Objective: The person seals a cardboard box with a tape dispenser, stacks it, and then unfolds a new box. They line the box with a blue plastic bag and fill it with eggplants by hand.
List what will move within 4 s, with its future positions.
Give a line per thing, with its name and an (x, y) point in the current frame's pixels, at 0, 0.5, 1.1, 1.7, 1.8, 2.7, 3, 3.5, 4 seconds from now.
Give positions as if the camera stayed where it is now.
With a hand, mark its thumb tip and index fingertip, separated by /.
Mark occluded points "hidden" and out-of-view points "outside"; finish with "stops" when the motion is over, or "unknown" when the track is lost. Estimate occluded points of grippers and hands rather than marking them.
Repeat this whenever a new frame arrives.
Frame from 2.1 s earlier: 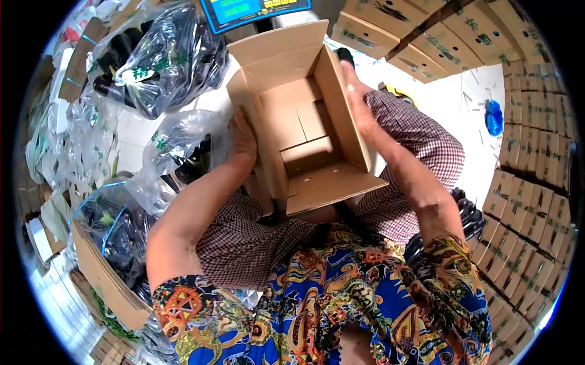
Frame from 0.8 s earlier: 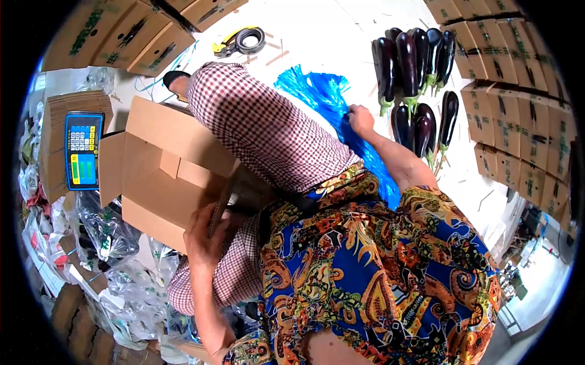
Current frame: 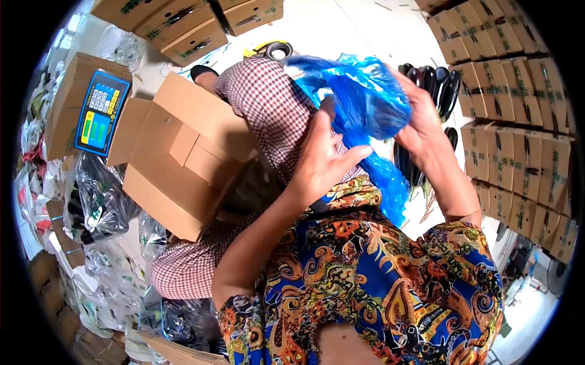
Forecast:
blue plastic bag: (361, 99) (161, 111) (137, 97) (148, 191) (152, 205) (136, 203) (162, 200) (154, 190) (181, 196)
left hand: (367, 147)/(342, 101) (131, 163)/(134, 160) (161, 155)/(162, 142) (87, 153)/(88, 147) (86, 160)/(85, 152) (77, 190)/(64, 174) (91, 175)/(86, 161) (87, 183)/(73, 170) (134, 149)/(144, 141)
right hand: (390, 71)/(369, 62) outside (139, 29)/(144, 32) (253, 235)/(254, 223) (279, 267)/(276, 258) (163, 192)/(158, 169) (220, 210)/(215, 186) (139, 149)/(140, 128) (157, 133)/(148, 134)

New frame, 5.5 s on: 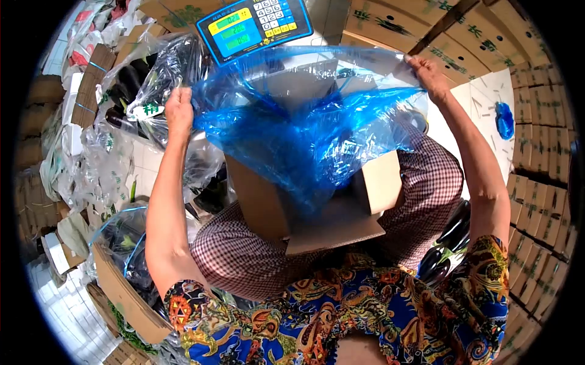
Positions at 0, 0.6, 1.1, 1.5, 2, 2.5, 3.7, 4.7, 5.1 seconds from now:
blue plastic bag: (306, 123) (306, 125) (306, 125) (306, 127) (304, 132) (313, 163) (306, 148) (327, 145) (319, 155)
left hand: (187, 89)/(189, 92) (201, 125)/(202, 122) (277, 186)/(282, 166) (295, 198)/(301, 168) (296, 218)/(294, 206) (285, 272)/(286, 267) (245, 187)/(249, 183) (267, 168)/(273, 154) (295, 120)/(295, 120)
right hand: (406, 58)/(408, 70) (430, 90)/(431, 88) (391, 145)/(392, 135) (369, 171)/(356, 155) (372, 192)/(357, 169) (390, 226)/(394, 219) (375, 174)/(371, 125) (320, 180)/(317, 174) (332, 216)/(335, 215)

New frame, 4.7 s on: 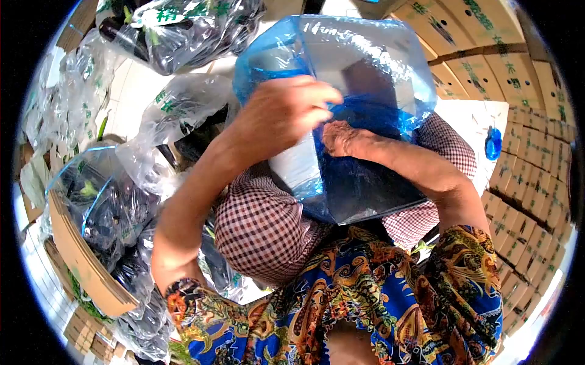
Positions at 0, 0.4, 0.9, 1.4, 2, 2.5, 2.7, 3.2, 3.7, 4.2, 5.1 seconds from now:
blue plastic bag: (338, 114) (338, 120) (344, 112) (351, 108) (344, 104) (347, 94) stops
dark purple eggplant: hidden hidden hidden (187, 156) (193, 158) (178, 176) (219, 207) hidden hidden hidden hidden
plump purple eggplant: hidden hidden hidden (205, 126) (205, 126) (205, 126) (205, 126) (205, 126) (212, 110) (192, 149) (140, 159)
left hand: (324, 113)/(333, 99) (329, 77)/(326, 77) (362, 67)/(369, 56) (175, 162)/(173, 157) (192, 161)/(193, 165) (185, 206)/(176, 183) (227, 233)/(206, 211) (195, 155)/(182, 151) (189, 106)/(176, 99) (188, 155)/(170, 152) (51, 222)/(64, 144)
right hand: (329, 147)/(325, 140) (352, 186)/(351, 187) (346, 153)/(342, 151) (312, 138)/(308, 123) (318, 119)/(325, 116) (293, 138)/(293, 135) (299, 140)/(299, 138) (248, 160)/(243, 155) (226, 164)/(226, 162) (230, 160)/(233, 154) (221, 231)/(153, 111)

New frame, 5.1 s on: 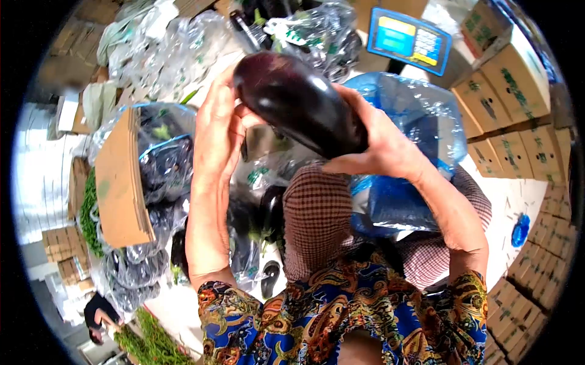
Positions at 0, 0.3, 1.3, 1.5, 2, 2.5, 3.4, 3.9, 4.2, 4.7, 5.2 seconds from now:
plump purple eggplant: (300, 103) (404, 105) hidden hidden hidden hidden hidden hidden hidden (384, 142) (384, 142)
long purple eggplant: (265, 123) (265, 123) (265, 123) (275, 125) (252, 129) (252, 130) (471, 148) (450, 158) (420, 157) (425, 153) (398, 151)
left hand: (232, 83)/(248, 63) (322, 78)/(343, 75) (273, 144)/(269, 141) (288, 135)/(275, 134) (241, 150)/(249, 153) (224, 193)/(231, 166) (407, 224)/(394, 151) (417, 231)/(414, 168) (416, 201)/(404, 170) (420, 178)/(402, 162) (400, 188)/(393, 167)
right hand: (328, 164)/(329, 84) (470, 121)/(396, 112) (377, 162)/(377, 153) (386, 166)/(384, 160) (392, 167)/(392, 165) (380, 161)/(381, 152) (471, 124)/(444, 94) (473, 111)/(435, 95) (421, 116)/(409, 126) (427, 113)/(434, 100) (429, 124)/(430, 115)

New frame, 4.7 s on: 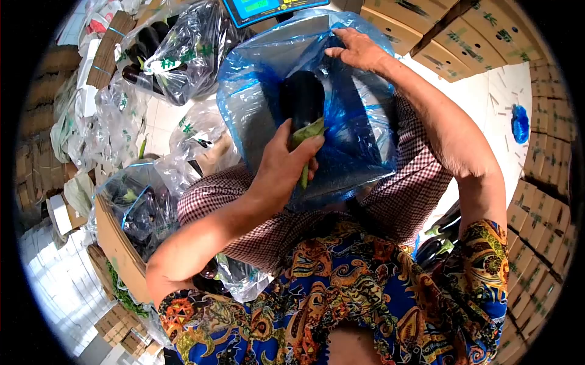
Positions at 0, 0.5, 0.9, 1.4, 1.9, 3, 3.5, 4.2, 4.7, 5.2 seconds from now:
long purple eggplant: (304, 109) (329, 104) (327, 108) (332, 112) (324, 108) stops
long dark eggplant: hidden hidden hidden hidden hidden (198, 160) (193, 154) (149, 146) (168, 56) (246, 64)
left hand: (322, 139)/(306, 125) (351, 140)/(336, 121) (340, 164)/(334, 150) (338, 152)/(339, 153) (194, 127)/(203, 129) (195, 162)/(194, 159) (197, 195)/(183, 172) (152, 193)/(156, 163) (147, 182)/(119, 181) (263, 166)/(257, 156)
right hand: (326, 50)/(333, 30) (328, 61)/(331, 50) (330, 72)/(331, 59) (327, 78)/(324, 65) (328, 87)/(325, 75) (220, 158)/(224, 155) (173, 135)/(159, 123) (180, 159)/(189, 155) (144, 43)/(142, 52) (219, 52)/(221, 63)

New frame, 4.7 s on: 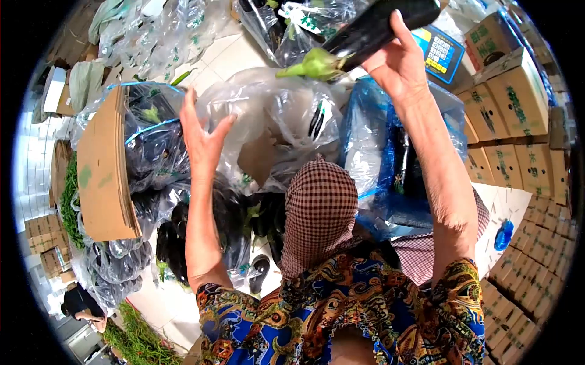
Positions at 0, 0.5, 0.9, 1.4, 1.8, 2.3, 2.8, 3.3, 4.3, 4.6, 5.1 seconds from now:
long dark eggplant: (370, 35) (412, 98) (416, 147) (401, 150) (397, 147) (397, 142) (398, 135) (398, 135) (398, 135) hidden hidden
clear plastic bag with green print: (270, 128) (270, 128) (270, 128) (270, 128) (270, 128) (267, 119) (250, 106) (248, 123) (253, 128) (258, 128) (267, 123)
left hand: (231, 115)/(193, 89) (306, 169)/(304, 157) (274, 165)/(274, 159) (280, 166)/(279, 160) (235, 155)/(203, 156) (237, 147)/(233, 144) (227, 108)/(222, 103) (205, 160)/(191, 141) (235, 124)/(236, 118) (261, 143)/(262, 139) (275, 123)/(268, 123)
right hand: (392, 15)/(369, 12) (424, 83)/(402, 82) (422, 142)/(414, 144) (397, 146)/(413, 145) (394, 163)/(405, 143) (316, 109)/(329, 69) (299, 126)/(311, 105) (277, 136)/(277, 117) (300, 132)/(296, 112) (273, 160)/(263, 155) (285, 113)/(287, 101)

